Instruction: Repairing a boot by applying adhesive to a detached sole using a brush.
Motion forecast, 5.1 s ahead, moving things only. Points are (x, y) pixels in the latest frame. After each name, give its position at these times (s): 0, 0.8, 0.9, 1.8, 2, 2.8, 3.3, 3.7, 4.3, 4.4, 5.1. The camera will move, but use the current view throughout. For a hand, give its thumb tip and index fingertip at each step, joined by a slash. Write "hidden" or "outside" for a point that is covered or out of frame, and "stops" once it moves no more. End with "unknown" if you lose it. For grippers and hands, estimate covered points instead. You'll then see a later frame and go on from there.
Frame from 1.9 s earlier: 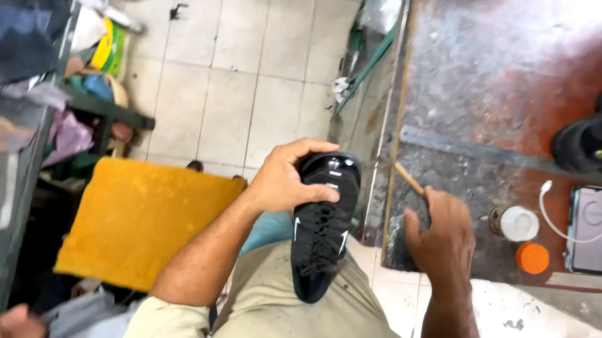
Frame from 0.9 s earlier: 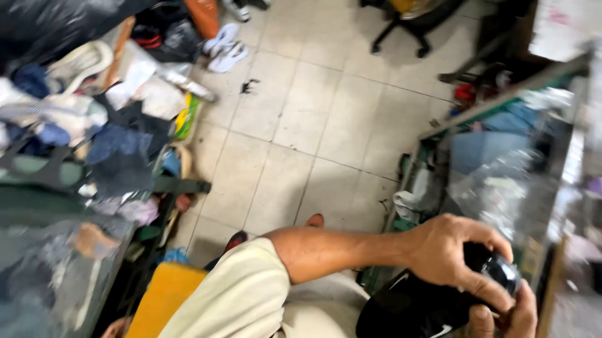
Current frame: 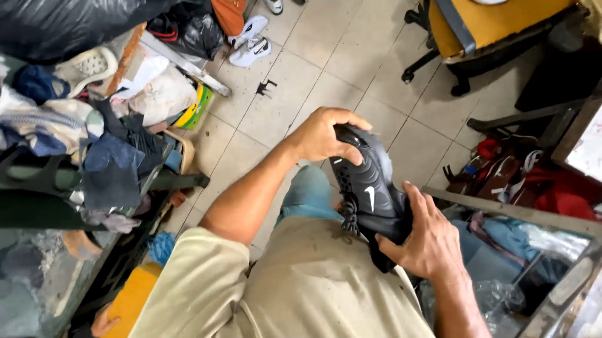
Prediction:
black sneaker: (372, 195) outside outside outside outside (290, 13) (292, 9) (290, 36) (307, 26) (308, 24) outside
left hand: (363, 161)/(370, 130) outside outside outside outside (307, 35)/(273, 18) (304, 17)/(272, 15) (306, 39)/(277, 47) (321, 28)/(290, 33) (321, 28)/(291, 32) (309, 10)/(280, 8)
right hand: (379, 239)/(405, 184) outside outside outside outside outside outside outside (320, 5)/(311, 12) (327, 8)/(318, 10) outside

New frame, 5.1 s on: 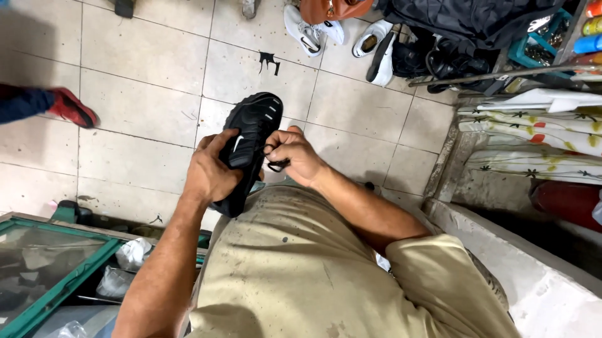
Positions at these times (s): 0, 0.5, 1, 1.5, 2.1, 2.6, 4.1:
black sneaker: (247, 148) (235, 142) (220, 139) (206, 132) (165, 154) (149, 171) outside
left hand: (235, 170)/(234, 131) (230, 166)/(223, 127) (213, 158)/(201, 123) (205, 159)/(186, 120) (180, 175)/(152, 147) (161, 187)/(128, 167) outside
right hand: (269, 158)/(267, 152) (332, 101)/(337, 83) (286, 139)/(283, 128) (304, 95)/(302, 83) outside (167, 154)/(155, 152) outside

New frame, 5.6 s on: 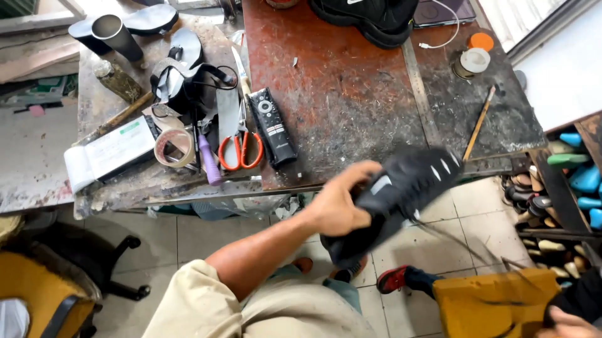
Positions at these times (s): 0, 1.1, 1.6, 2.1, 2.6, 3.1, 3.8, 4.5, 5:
black sneaker: (395, 202) (333, 80) (333, 80) hidden hidden hidden hidden hidden hidden
yellow swivel chair: (38, 300) (38, 300) (38, 300) (38, 300) (38, 300) outside outside stops
white plastic bag: hidden hidden hidden (14, 310) (14, 310) (14, 310) (14, 311) outside outside
left hand: (366, 213)/(379, 167) (251, 156)/(252, 183) (424, 173)/(417, 163) outside outside outside outside outside outside
right hand: (534, 298)/(530, 314) outside unknown

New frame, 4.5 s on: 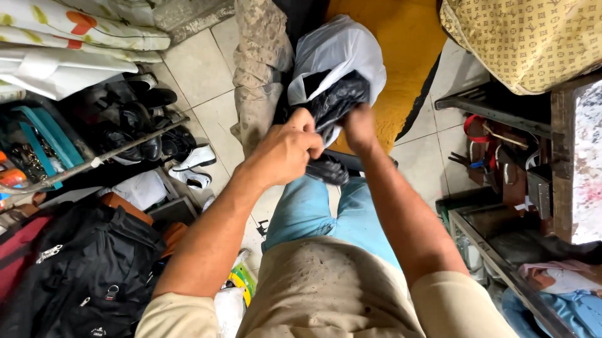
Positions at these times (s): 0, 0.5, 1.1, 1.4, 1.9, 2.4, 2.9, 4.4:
white plastic bag: (339, 58) (339, 58) (339, 58) (339, 58) (339, 58) (339, 58) (339, 58) (370, 73)
black plastic bag: (334, 105) (353, 90) (344, 123) (357, 106) (351, 126) (382, 146) (445, 160) (451, 166)
pair of green floral shoes: hidden hidden hidden hidden hidden (431, 202) outside (571, 162)
left hand: (304, 149)/(313, 158) (295, 130)/(311, 74) (295, 165)/(314, 99) (310, 174)/(331, 112) (320, 186)/(342, 127) (315, 173)/(319, 147) (342, 166)/(354, 112) (380, 121)/(367, 103)
right hand: (343, 108)/(336, 104) (387, 97)/(414, 85) (381, 104)/(382, 100) (352, 114)/(356, 109) (330, 142)/(335, 140) (452, 208)/(446, 208) outside (428, 192)/(431, 177)

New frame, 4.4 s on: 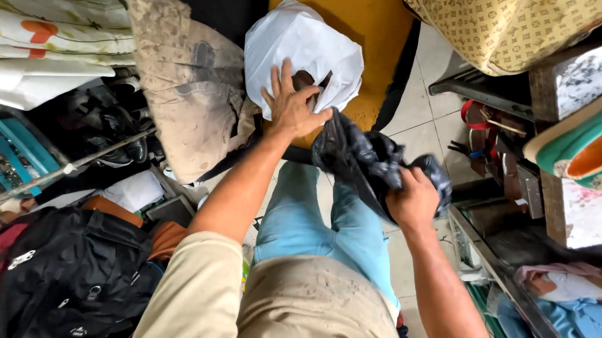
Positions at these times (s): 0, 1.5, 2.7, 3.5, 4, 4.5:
white plastic bag: (303, 58) (294, 42) (287, 59) (287, 59) (306, 64) (328, 68)
black plastic bag: (376, 164) (330, 149) stops
brown boot with knit cuff: hidden (289, 48) (327, 139) (282, 216) (270, 192) (267, 116)
brown boot with knit cuff: hidden hidden (252, 58) (291, 94) hidden hidden
left hand: (331, 111)/(318, 93) (255, 84)/(249, 42) (263, 175)/(288, 111) (262, 233)/(270, 209) (263, 212)/(274, 187) (272, 132)/(280, 119)
right hand: (395, 188)/(395, 172) (295, 32)/(304, 31) (399, 150)/(393, 146) (308, 104)/(308, 94) (338, 91)/(339, 90) (355, 123)/(359, 116)

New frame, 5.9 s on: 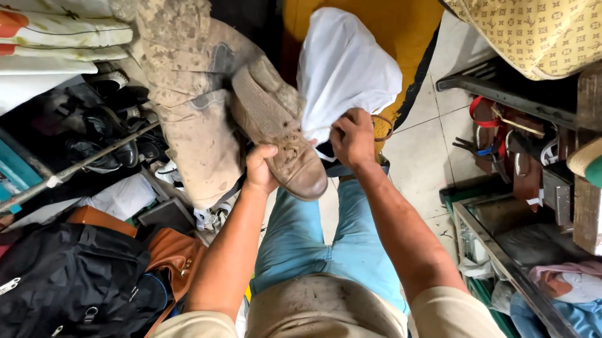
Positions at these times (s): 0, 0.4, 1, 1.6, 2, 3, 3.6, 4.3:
brown boot with knit cuff: (279, 127) (280, 141) (283, 120) (279, 156) (297, 228) outside outside outside
brown boot with knit cuff: hidden hidden (357, 137) outside outside outside outside outside
left hand: (284, 144)/(295, 124) (281, 156)/(291, 137) (295, 139)/(292, 134) (285, 183)/(274, 175) (292, 260)/(271, 217) outside outside outside
right hand: (333, 129)/(335, 126) (370, 142)/(359, 150) (375, 134)/(370, 106) outside/(427, 314) outside outside outside outside

